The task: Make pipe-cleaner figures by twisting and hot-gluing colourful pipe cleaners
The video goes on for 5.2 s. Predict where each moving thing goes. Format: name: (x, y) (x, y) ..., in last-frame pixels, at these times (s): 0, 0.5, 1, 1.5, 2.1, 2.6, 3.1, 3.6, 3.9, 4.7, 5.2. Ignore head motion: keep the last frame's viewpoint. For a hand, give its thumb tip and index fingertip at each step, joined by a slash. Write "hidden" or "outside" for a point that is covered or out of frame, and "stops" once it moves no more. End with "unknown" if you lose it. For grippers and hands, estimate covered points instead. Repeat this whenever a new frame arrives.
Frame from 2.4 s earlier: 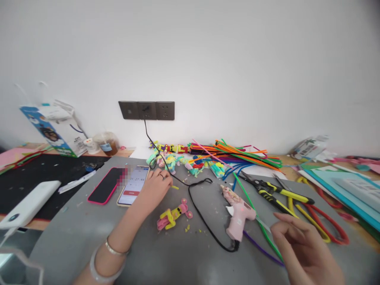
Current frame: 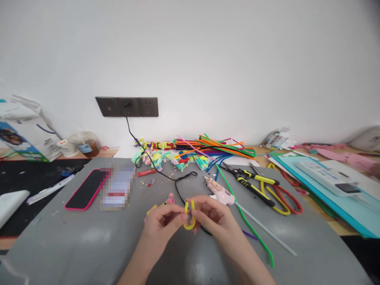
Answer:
short yellow pipe cleaner: (189, 224) (196, 211) (194, 219) (185, 225) (187, 211) (192, 212) (190, 215) (174, 216) (180, 192) (172, 194) (172, 193)
left hand: (188, 214)/(189, 220) (184, 208)/(180, 219) (188, 204)/(189, 207) (190, 213)/(177, 214) (182, 218)/(184, 211) (185, 219)/(188, 222) (181, 221)/(189, 222) (160, 220)/(163, 210) (151, 227)/(151, 213) (156, 221)/(153, 225) (155, 218)/(153, 225)
right hand: (191, 210)/(186, 205) (212, 202)/(213, 210) (201, 205)/(194, 207) (186, 217)/(181, 217) (191, 208)/(190, 209) (193, 207)/(194, 210) (194, 206)/(196, 215) (181, 214)/(183, 223) (185, 193)/(190, 198) (181, 196)/(185, 200) (184, 197)/(187, 207)

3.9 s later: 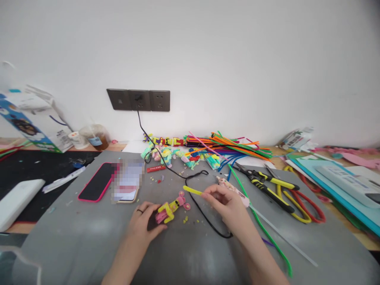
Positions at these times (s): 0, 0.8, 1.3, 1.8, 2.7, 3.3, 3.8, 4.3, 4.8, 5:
short yellow pipe cleaner: (194, 191) (186, 193) (185, 191) (187, 188) (200, 205) (190, 221) (188, 221) (194, 220) (191, 214) (191, 213)
pink and yellow pipe-cleaner figure: (170, 209) (181, 206) (182, 204) (182, 206) (166, 196) stops
left hand: (160, 223)/(161, 209) (168, 219)/(165, 223) (168, 216)/(166, 224) (166, 218)/(165, 225) (153, 214)/(151, 202) (182, 222)/(183, 224) (186, 220)/(189, 220) (186, 217)/(183, 237) (184, 215)/(185, 234) (184, 213)/(187, 232)
right hand: (200, 192)/(203, 198) (196, 196)/(199, 200) (199, 197)/(201, 207) (202, 198)/(202, 208) (206, 204)/(212, 212) (196, 226)/(194, 216) (199, 217)/(196, 224) (198, 217)/(195, 224) (198, 212)/(194, 220) (196, 210)/(193, 216)

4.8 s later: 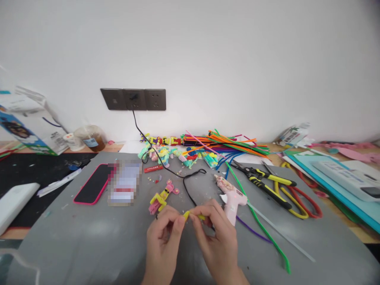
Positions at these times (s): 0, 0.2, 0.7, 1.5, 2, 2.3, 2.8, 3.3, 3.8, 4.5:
short yellow pipe cleaner: (188, 215) (188, 214) (191, 220) (192, 227) (190, 228) (191, 229) (188, 231) (191, 227) (198, 243) (197, 222)
left hand: (180, 215)/(182, 235) (181, 214)/(184, 233) (176, 212)/(180, 236) (193, 234)/(190, 247) (191, 225)/(184, 247) (190, 225)/(182, 249) (189, 229)/(181, 254) (188, 223)/(182, 247) (191, 232)/(182, 255) (185, 222)/(184, 229)
right hand: (195, 212)/(191, 221) (194, 210)/(190, 217) (197, 215)/(197, 219) (194, 222)/(195, 232) (193, 223)/(191, 232) (196, 223)/(194, 235) (198, 225)/(193, 233) (194, 224)/(190, 231) (190, 227)/(190, 237) (195, 222)/(200, 228)

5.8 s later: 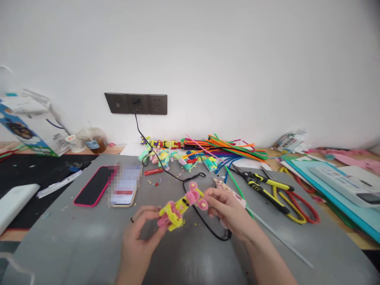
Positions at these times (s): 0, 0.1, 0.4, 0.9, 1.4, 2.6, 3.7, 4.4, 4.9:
short yellow pipe cleaner: (199, 192) (194, 193) (197, 201) (197, 204) (206, 194) (190, 217) (201, 216) (211, 221) (208, 218)
pink and yellow pipe-cleaner figure: (180, 208) (185, 212) (189, 217) (190, 220) (162, 197) stops
left hand: (161, 220)/(160, 220) (166, 223)/(164, 225) (172, 227)/(168, 231) (173, 228)/(168, 233) (155, 207)/(151, 211) (178, 224)/(184, 227) (186, 219)/(193, 225) (193, 220)/(200, 230) (190, 220)/(196, 229)
right hand: (202, 196)/(203, 203) (200, 197)/(200, 204) (199, 203)/(204, 212) (202, 206)/(209, 216) (207, 192)/(211, 200) (193, 212)/(195, 221) (203, 215)/(204, 223) (209, 219)/(215, 231) (210, 217)/(212, 228)

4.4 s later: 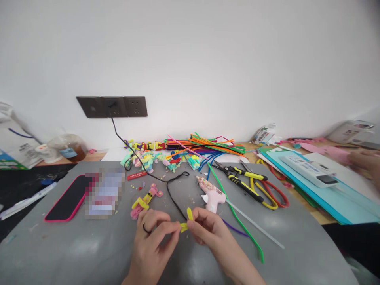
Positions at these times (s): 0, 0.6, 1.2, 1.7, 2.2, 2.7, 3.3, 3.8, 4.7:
short yellow pipe cleaner: (188, 221) (184, 218) (182, 238) (176, 223) (174, 224) (172, 224) (172, 223) (167, 236) (163, 231)
left hand: (171, 222)/(177, 231) (168, 223)/(174, 231) (186, 251)/(181, 258) (175, 226)/(174, 240) (176, 239)/(175, 232) (174, 233)/(173, 236) (165, 231)/(165, 227) (167, 231)/(168, 233) (161, 227)/(162, 231)
right hand: (184, 220)/(193, 230) (184, 217)/(190, 227) (179, 243)/(189, 246) (175, 225)/(188, 229) (174, 221)/(188, 231) (173, 225)/(184, 233) (176, 217)/(185, 229) (169, 225)/(178, 240) (165, 233)/(174, 238)

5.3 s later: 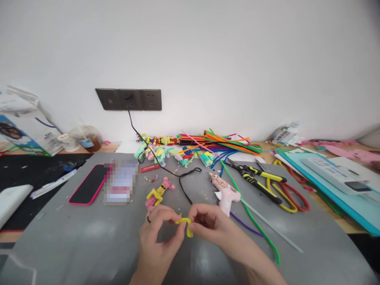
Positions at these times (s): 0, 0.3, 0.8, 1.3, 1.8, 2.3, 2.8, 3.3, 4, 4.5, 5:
short yellow pipe cleaner: (186, 223) (192, 209) (192, 204) (186, 203) (179, 199) (179, 199) (179, 199) (179, 199) (179, 199) hidden hidden
pink and yellow pipe-cleaner figure: (159, 193) (159, 193) (159, 193) (152, 189) (160, 191) (166, 194) (167, 192) (169, 190) (171, 188) (178, 190) (177, 191)
pink hot glue gun: (227, 194) (227, 194) (227, 194) (227, 194) (227, 194) (227, 194) (227, 193) (233, 182) (240, 189) (216, 196) (215, 194)
left hand: (178, 219)/(179, 225) (155, 207)/(148, 199) (150, 205)/(150, 202) (147, 205)/(146, 204) (154, 211)/(156, 209) (163, 214)/(164, 214) (170, 209)/(171, 210) (170, 208)/(172, 207) (172, 206)/(174, 204) (180, 207)/(181, 210) (177, 208)/(181, 211)
right hand: (183, 231)/(192, 231) (191, 210)/(199, 217) (192, 205)/(199, 213) (186, 204)/(194, 211) (177, 207)/(180, 206) (187, 202)/(182, 201) (217, 207)/(218, 213) (224, 205)/(222, 205) (240, 198)/(221, 200) (205, 204)/(200, 209) (204, 202)/(199, 206)

